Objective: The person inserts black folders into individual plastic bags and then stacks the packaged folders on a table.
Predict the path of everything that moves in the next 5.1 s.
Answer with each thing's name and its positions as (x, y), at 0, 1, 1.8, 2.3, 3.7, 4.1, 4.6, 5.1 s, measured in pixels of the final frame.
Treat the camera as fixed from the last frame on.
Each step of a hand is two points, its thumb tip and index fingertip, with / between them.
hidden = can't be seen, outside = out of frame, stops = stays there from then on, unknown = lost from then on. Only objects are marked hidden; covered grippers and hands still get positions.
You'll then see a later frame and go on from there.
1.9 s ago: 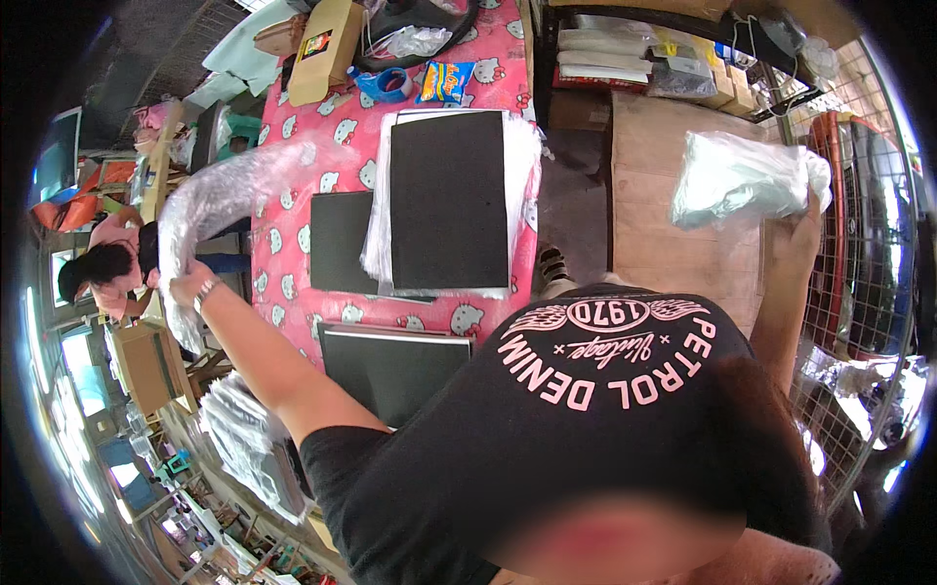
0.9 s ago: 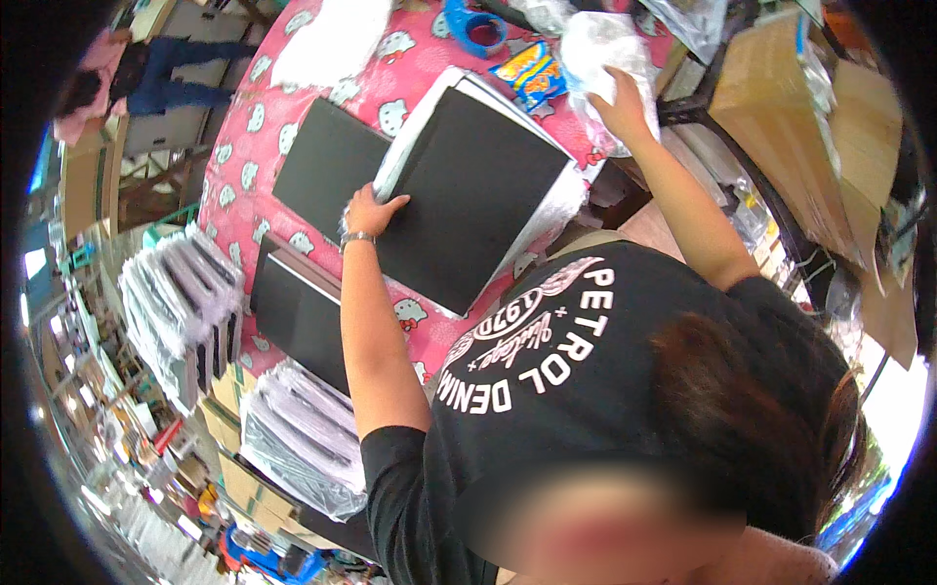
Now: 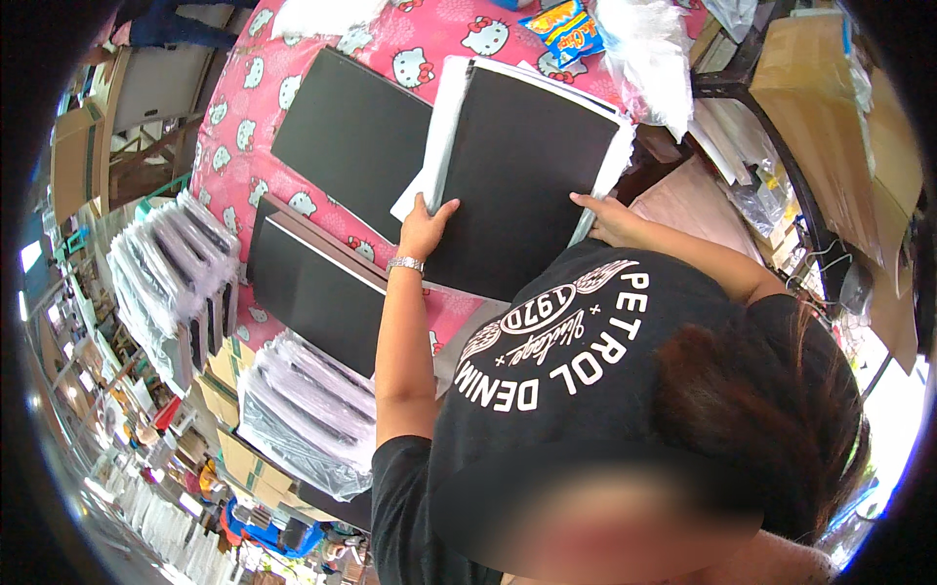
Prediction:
stack of black and white folders: (515, 183) (419, 149) (429, 171) stops
blue and yellow snack packet: (565, 31) (565, 31) (565, 31) outside hidden hidden outside outside
black and white folder: (518, 183) (423, 155) (435, 171) stops
clear plastic bag: hidden hidden hidden hidden (454, 159) (476, 151) (514, 150) (457, 148)
clear plastic bag: hidden hidden hidden hidden (410, 202) (413, 224) (402, 322) (439, 308)
left hand: (456, 201)/(422, 198) (397, 233)/(367, 223) (523, 92)/(513, 89) (579, 0)/(562, 2) (432, 226)/(437, 222) (430, 209)/(415, 192) (468, 268)/(415, 225) (386, 224)/(395, 220)
right hand: (572, 196)/(576, 197) (500, 163)/(503, 117) (592, 72)/(593, 60) (642, 79)/(662, 68) (646, 6)/outside (515, 109)/(490, 105) (492, 83)/(475, 86) outside

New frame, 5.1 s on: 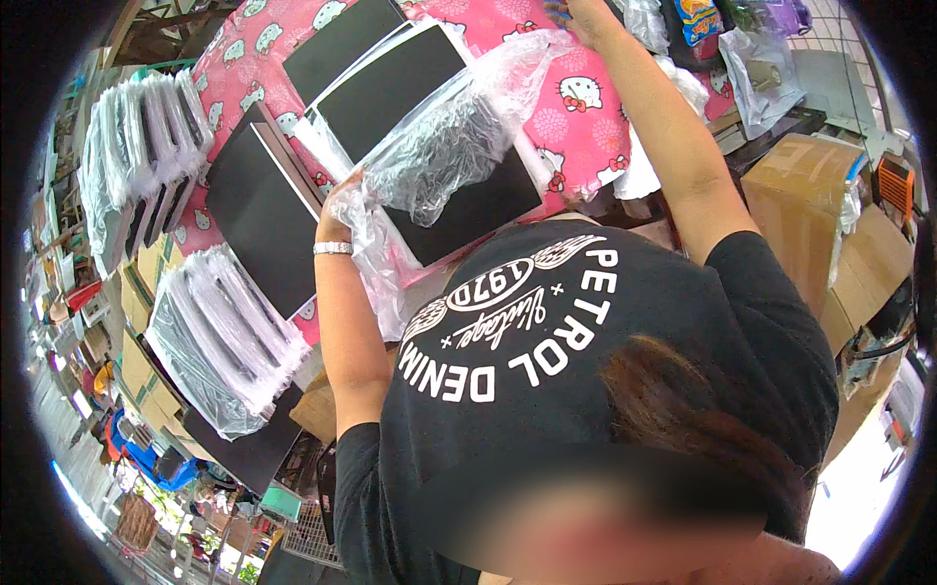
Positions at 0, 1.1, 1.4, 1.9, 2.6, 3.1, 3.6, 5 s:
black and white folder: (426, 143) (426, 143) (426, 143) (426, 143) (426, 143) (426, 143) (436, 149) (438, 169)
clear plastic bag: (454, 129) (423, 169) (416, 169) (385, 227) (371, 142) (409, 112) (390, 80) (433, 165)
clear plastic bag: (378, 271) (386, 259) (398, 269) (344, 290) (305, 219) (328, 233) (341, 162) (403, 315)
left hand: (360, 172)/(369, 172) (355, 209)/(349, 200) (354, 212)/(338, 217) (337, 224)/(339, 203) (298, 163)/(304, 149) (361, 192)/(372, 181) (319, 108)/(317, 106) (437, 291)/(434, 284)
right hand: outside (417, 114)/(406, 116) (396, 135)/(402, 133) (453, 192)/(445, 195) (443, 94)/(447, 107) (457, 6)/(436, 11) (448, 29)/(437, 16) (543, 228)/(548, 214)

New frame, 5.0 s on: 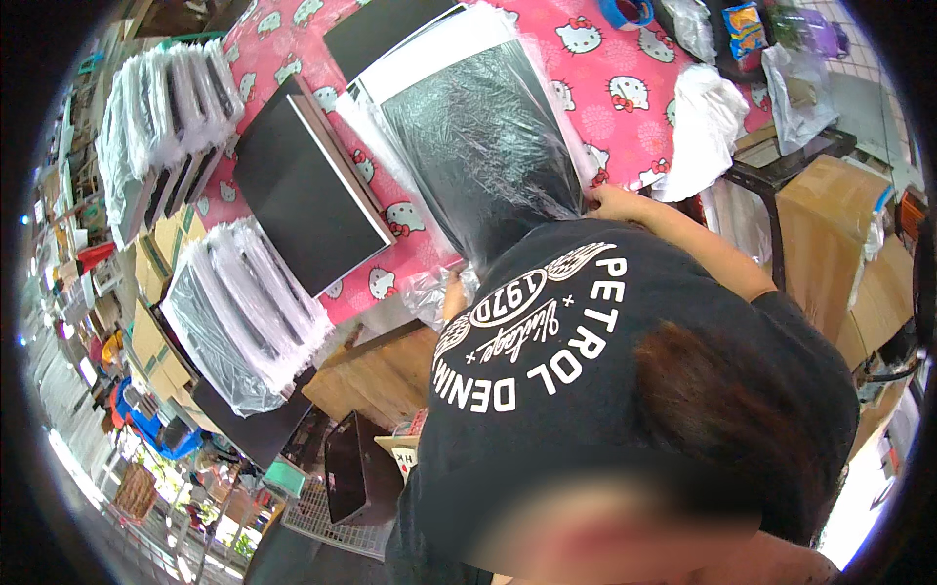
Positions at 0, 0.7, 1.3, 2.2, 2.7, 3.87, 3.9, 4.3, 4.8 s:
black and white folder: (480, 151) (378, 202) (328, 211) (312, 202) stops
clear plastic bag: (477, 146) (378, 202) (328, 211) (312, 202) stops
clear plastic bag: (433, 295) (387, 334) (386, 333) (448, 190) (468, 165) (490, 84) (491, 82) (450, 75) (430, 58)
left hand: (469, 274)/(467, 267) (346, 308)/(336, 304) (321, 322)/(324, 307) (405, 161)/(397, 144) (431, 141)/(437, 146) (393, 169)/(409, 146) (405, 170)/(412, 149) (338, 130)/(359, 109) (352, 96)/(355, 91)
right hand: (585, 221)/(589, 208) (479, 250)/(474, 243) (411, 231)/(400, 192) (444, 136)/(411, 88) (457, 58)/(455, 85) outside/(505, 1) outside (511, 25)/(503, 36) (488, 20)/(473, 6)

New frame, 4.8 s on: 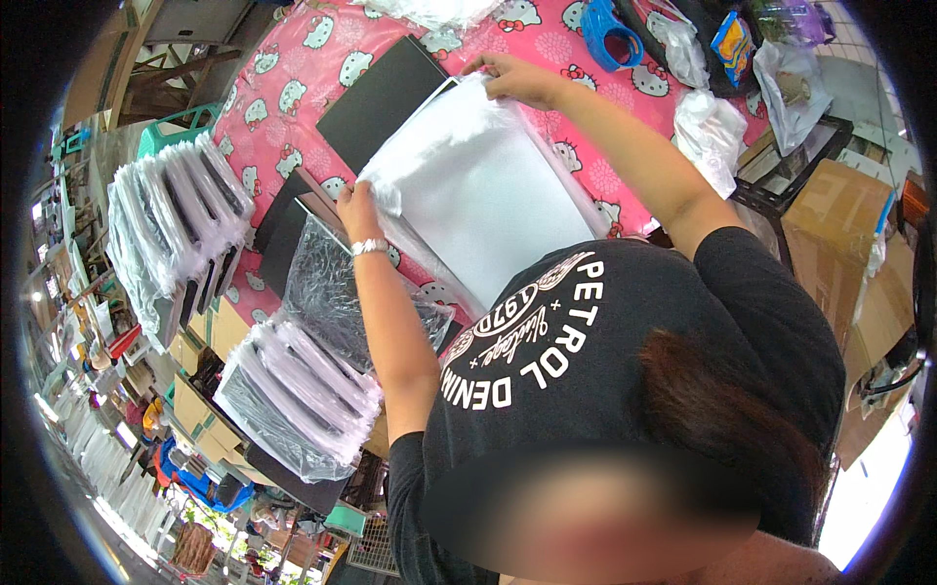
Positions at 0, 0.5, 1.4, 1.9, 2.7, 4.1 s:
bundle of whitish plastic bags: (709, 136) (709, 136) (709, 136) (709, 136) (709, 136) (668, 158)
black and white folder: (344, 295) (344, 295) (344, 295) (364, 308) hidden hidden
black and white folder: (483, 197) (474, 197) (486, 203) (480, 230) (355, 282) (348, 286)
clear plastic bag: (344, 295) (344, 295) (344, 295) (364, 308) hidden hidden
clear plastic bag: (432, 139) (432, 143) (487, 214) (480, 243) (356, 284) (348, 286)
left hand: (363, 186)/(363, 178) (361, 198)/(348, 189) (494, 313)/(497, 316) (418, 342)/(432, 329) (409, 340)/(413, 328) (639, 193)/(636, 169)
right hand: (483, 95)/(464, 78) (494, 97)/(485, 83) (602, 256)/(604, 251) (594, 253)/(589, 233) (450, 325)/(432, 310) (715, 191)/(716, 189)

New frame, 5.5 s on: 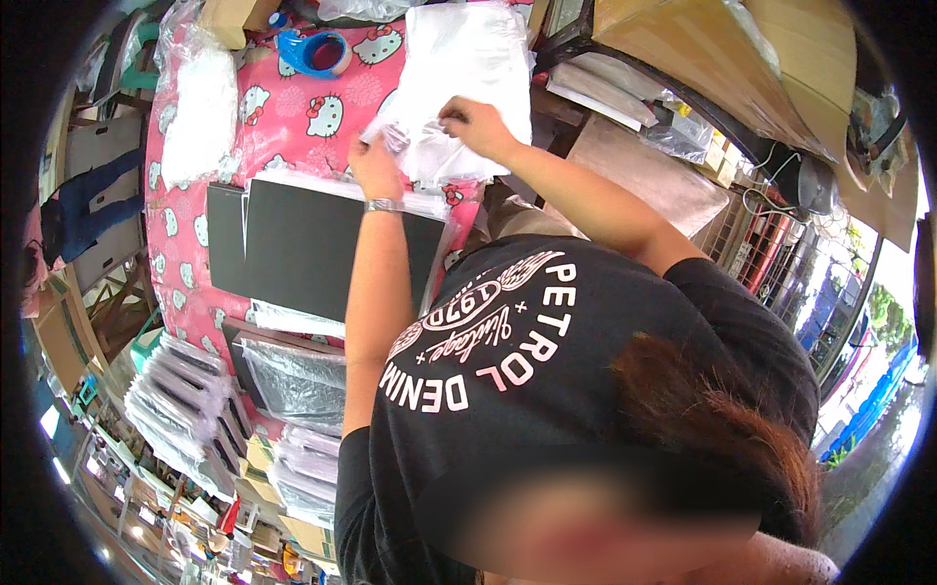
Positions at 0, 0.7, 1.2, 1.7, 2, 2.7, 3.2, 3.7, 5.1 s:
bundle of whitish plastic bags: (466, 85) (469, 62) stops
clear plastic bag: (413, 135) (289, 218) (337, 335) (321, 319) (312, 311) (338, 340) (348, 322) (351, 361) (286, 267)
clear plastic bag: hidden (258, 267) hidden hidden hidden hidden hidden hidden (371, 390)
left hand: (385, 126)/(390, 124) (313, 348)/(314, 332) (331, 339)/(283, 347) (286, 323)/(273, 311) (289, 304)/(268, 301) (297, 353)/(294, 351) (301, 323)/(306, 309) (313, 400)/(309, 365) (301, 372)/(302, 341)
right hand: (446, 127)/(443, 116) (364, 136)/(371, 112) (319, 326)/(313, 317) (279, 276)/(276, 267) (286, 270)/(282, 265) (286, 317)/(304, 314) (287, 300)/(305, 300) (406, 317)/(414, 305) (233, 183)/(215, 196)

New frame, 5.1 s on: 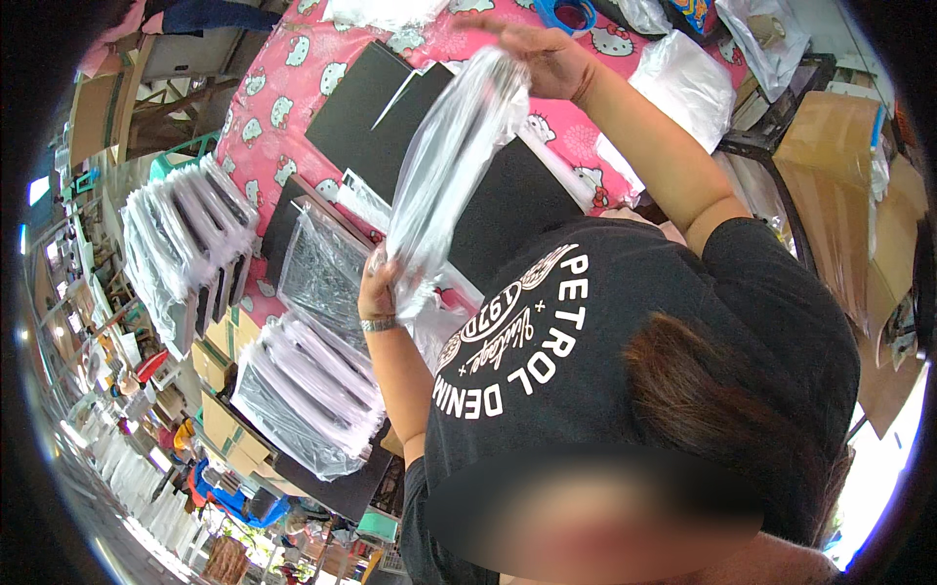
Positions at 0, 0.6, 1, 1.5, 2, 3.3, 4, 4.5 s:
black and white folder: (476, 183) (476, 183) (454, 189) (462, 197) (488, 186) (367, 285) (353, 310) (353, 310)
clear plastic bag: (454, 158) (398, 123) (384, 158) (411, 163) (488, 188) (367, 285) (353, 310) (353, 310)
clear plastic bag: (432, 322) (408, 245) (390, 280) (417, 296) hidden (464, 403) (430, 380) (450, 283)
left hand: (374, 266)/(385, 237) (352, 168)/(346, 162) (320, 218)/(326, 208) (368, 236)/(380, 236) (500, 306)/(509, 304) (393, 344)/(365, 349) (419, 360)/(380, 337) (444, 300)/(431, 278)
right hand: (505, 49)/(453, 45) (446, 73)/(434, 64) (417, 91)/(407, 96) (483, 108)/(471, 104) (599, 217)/(591, 207) (464, 285)/(422, 284) (431, 359)/(396, 340) (416, 229)/(420, 238)

